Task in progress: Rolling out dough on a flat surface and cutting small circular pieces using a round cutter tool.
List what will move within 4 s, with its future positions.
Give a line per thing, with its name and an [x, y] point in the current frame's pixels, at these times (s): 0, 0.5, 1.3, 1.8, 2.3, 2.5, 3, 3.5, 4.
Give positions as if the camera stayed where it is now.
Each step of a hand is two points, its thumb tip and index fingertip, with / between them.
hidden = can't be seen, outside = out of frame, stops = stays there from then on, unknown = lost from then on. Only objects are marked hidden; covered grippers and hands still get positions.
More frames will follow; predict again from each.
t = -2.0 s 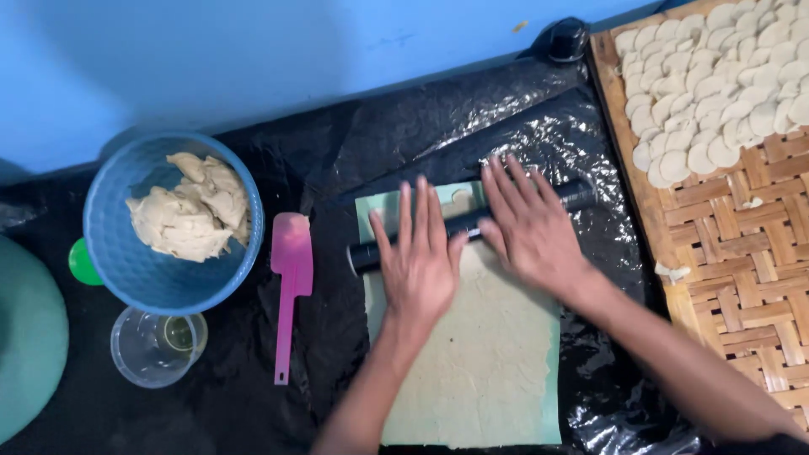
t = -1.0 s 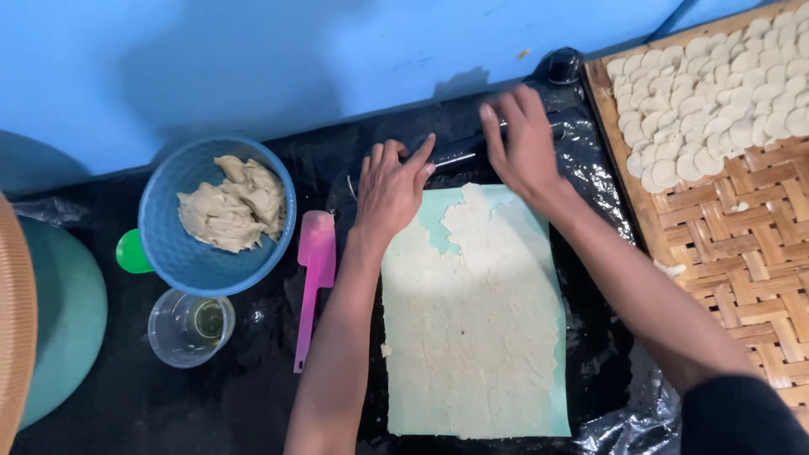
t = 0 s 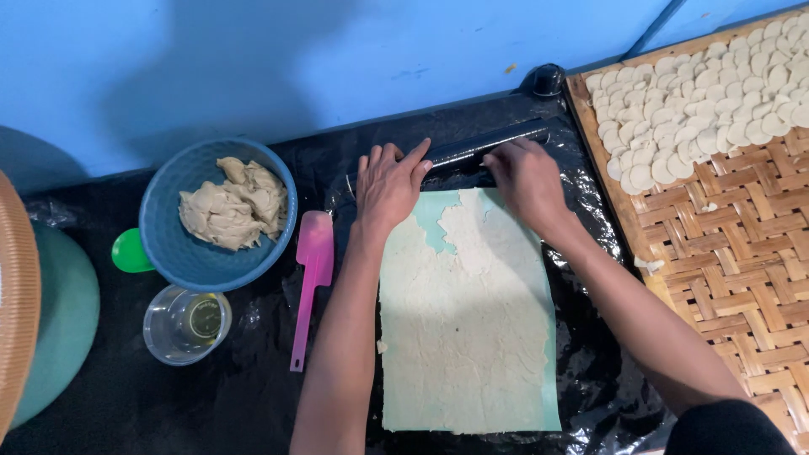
black rolling pin: [451, 154] [451, 156] [451, 157] [449, 159] [446, 204] [447, 204] [435, 209] [430, 218] [427, 221]
left hand: [428, 161]/[427, 139] [428, 160]/[428, 138] [429, 161]/[428, 137] [429, 177]/[426, 143] [425, 228]/[420, 192] [424, 232]/[417, 197] [413, 241]/[401, 206] [411, 250]/[398, 217] [409, 251]/[396, 219]
right hand: [486, 164]/[492, 164] [501, 199]/[509, 204] [481, 225]/[495, 221] [487, 220]/[495, 210] [505, 226]/[499, 211] [505, 215]/[500, 205] [509, 209]/[509, 230] [492, 222]/[493, 215] [492, 222]/[486, 213]

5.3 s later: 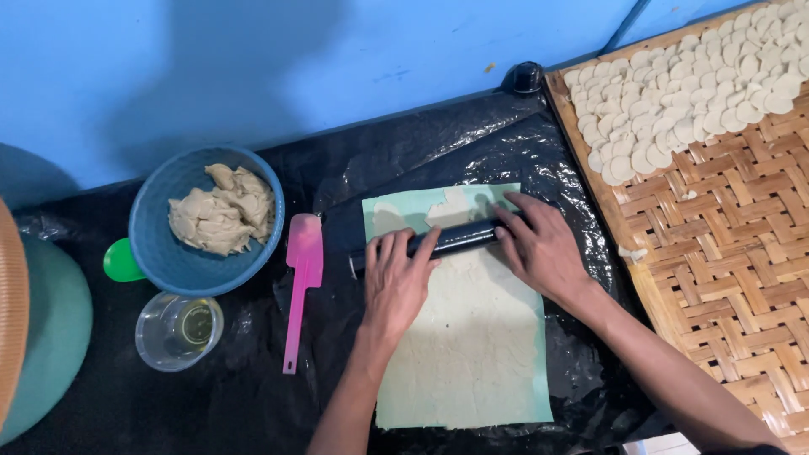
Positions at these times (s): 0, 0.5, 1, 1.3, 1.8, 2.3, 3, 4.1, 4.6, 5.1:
black rolling pin: [445, 243] [441, 206] [453, 218] [455, 215] [439, 227] [340, 241] [339, 269] [339, 269] [335, 252] [331, 255]
pink spatula: [300, 282] [300, 282] [300, 282] [300, 282] [300, 282] [290, 290] [216, 284] [201, 279] [190, 275] [190, 275]
small lump of dough: hidden hidden hidden hidden hidden hidden [284, 270] [438, 247] [442, 261] [418, 258]
left hand: [435, 260]/[430, 225] [432, 195]/[400, 158] [440, 227]/[412, 188] [439, 225]/[412, 187] [421, 263]/[401, 229] [325, 289]/[301, 279] [216, 320]/[195, 296] [216, 290]/[197, 277] [350, 303]/[313, 272] [351, 307]/[311, 274]
right hand: [504, 231]/[499, 206] [475, 178]/[483, 135] outside/[349, 346] unknown

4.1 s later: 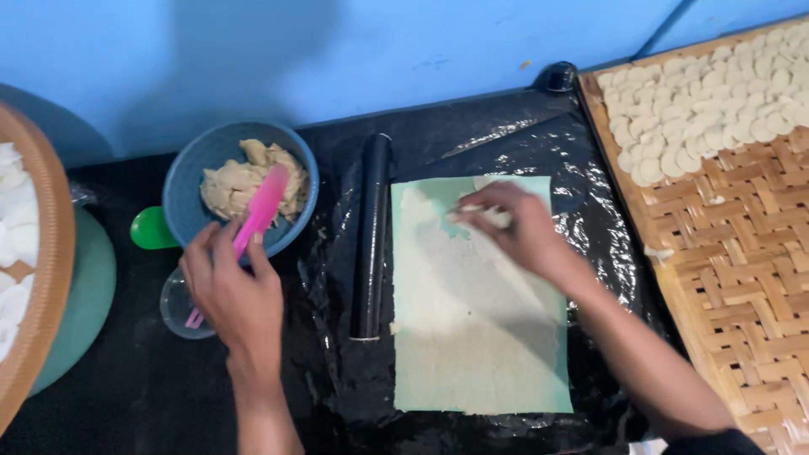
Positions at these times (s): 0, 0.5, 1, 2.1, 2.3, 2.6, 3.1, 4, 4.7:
black rolling pin: [372, 236] [369, 224] [365, 227] [402, 266] [434, 262] [439, 253] [426, 236] [453, 281] [443, 265]
small lump of dough: [483, 216] [481, 234] [457, 230] [453, 253] hidden hidden hidden hidden hidden
left hand: [262, 245]/[245, 231] [383, 273]/[350, 240] [384, 277]/[348, 242] [385, 292]/[372, 254] [417, 280]/[416, 244] [433, 278]/[417, 239] [419, 211]/[383, 178] [462, 297]/[442, 262] [452, 263]/[412, 227]
right hand: [465, 219]/[461, 206] [482, 230]/[477, 222] [462, 234]/[449, 223] [521, 172]/[506, 149] [476, 230]/[469, 195] [469, 240]/[463, 194] [441, 189]/[441, 149] [476, 242]/[471, 198] [458, 229]/[457, 179]

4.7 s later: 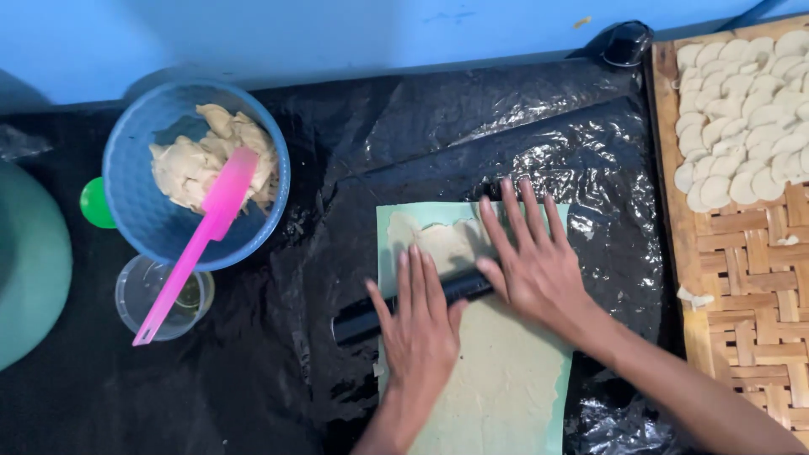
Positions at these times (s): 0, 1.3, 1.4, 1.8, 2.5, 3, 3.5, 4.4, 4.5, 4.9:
black rolling pin: [453, 291] [445, 283] [446, 268] [440, 217] [434, 235] [445, 250] [452, 271] [445, 228] [444, 237] [448, 226]
left hand: [463, 294]/[421, 248] [438, 302]/[426, 264] [445, 283]/[416, 238] [443, 216]/[404, 169] [430, 210]/[404, 190] [441, 273]/[429, 233] [454, 286]/[427, 237] [446, 196]/[405, 153] [449, 210]/[407, 164] [451, 193]/[408, 148]
right hand: [477, 258]/[485, 195] [485, 293]/[487, 243] [478, 277]/[486, 220] [461, 210]/[477, 150] [451, 204]/[463, 192] [468, 205]/[479, 157] [479, 268]/[488, 211] [457, 188]/[467, 133] [458, 203]/[470, 145] [458, 185]/[465, 130]

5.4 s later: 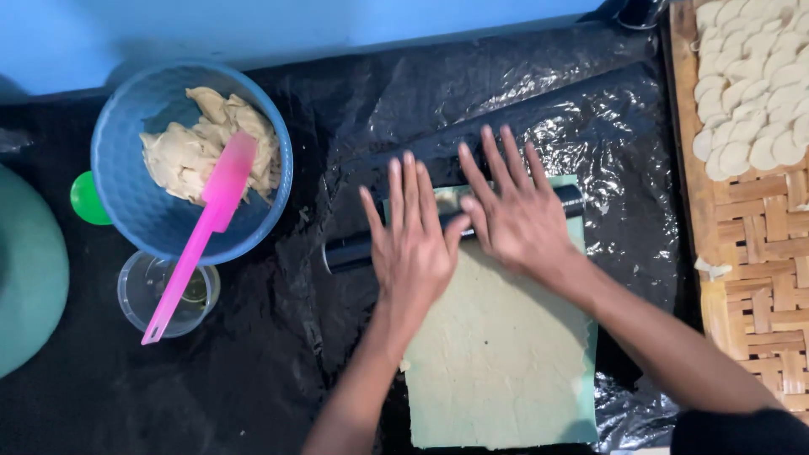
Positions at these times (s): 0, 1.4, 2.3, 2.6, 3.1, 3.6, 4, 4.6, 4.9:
black rolling pin: [454, 227] [456, 191] [440, 164] [441, 161] [439, 157] [443, 155] stops
thin scrap of dough: hidden hidden [427, 195] [427, 195] [431, 202] [453, 203] [476, 204] [524, 207] [589, 268]
left hand: [466, 213]/[416, 163] [432, 161]/[389, 120] [398, 165]/[394, 140] [395, 157]/[391, 145] [396, 142]/[370, 147] [393, 139]/[369, 144] [393, 137]/[370, 142] [395, 138]/[374, 145] [396, 135]/[375, 148]
right hand: [464, 200]/[465, 144] [482, 159]/[497, 104] [497, 154]/[508, 155] [483, 200]/[489, 192] [476, 186]/[480, 176] [406, 225]/[403, 212] [401, 206]/[409, 198] [553, 179]/[560, 170] [607, 234]/[600, 224]

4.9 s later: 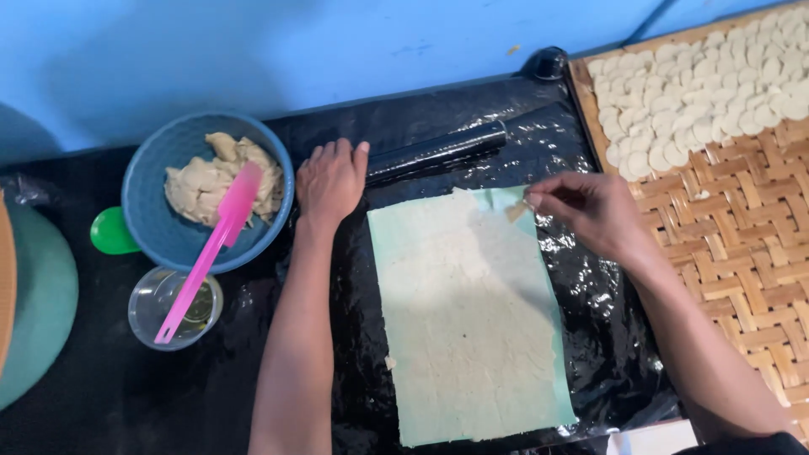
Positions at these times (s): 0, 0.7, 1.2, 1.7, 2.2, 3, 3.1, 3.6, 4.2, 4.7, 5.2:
black rolling pin: [407, 161] [408, 154] [411, 155] [411, 161] [411, 160] [463, 256] [467, 256] [461, 268] [465, 270] [460, 223] [458, 208]
green sheet with flattened dough: [470, 316] [470, 316] [470, 316] [470, 316] [466, 321] [413, 333] stops
thin scrap of dough: [517, 210] [544, 222] [552, 226] [545, 229] [526, 230] [526, 230] [526, 230] [526, 230] [526, 230] hidden hidden
left hand: [364, 146]/[347, 161] [366, 143]/[349, 159] [369, 143]/[352, 158] [376, 148]/[356, 159] [396, 187]/[384, 150] [449, 280]/[452, 237] [451, 279]/[455, 237] [438, 309]/[453, 271] [485, 283]/[468, 239] [481, 192]/[452, 148] [471, 162]/[454, 138]
right hand: [535, 199]/[530, 194] [536, 225]/[534, 213] [539, 229]/[545, 221] [532, 246]/[532, 226] [518, 203]/[517, 181] [547, 198]/[543, 167] [518, 214]/[518, 177] [513, 272]/[536, 219] [519, 277]/[531, 228] [495, 182]/[507, 141] [512, 110]/[533, 76]

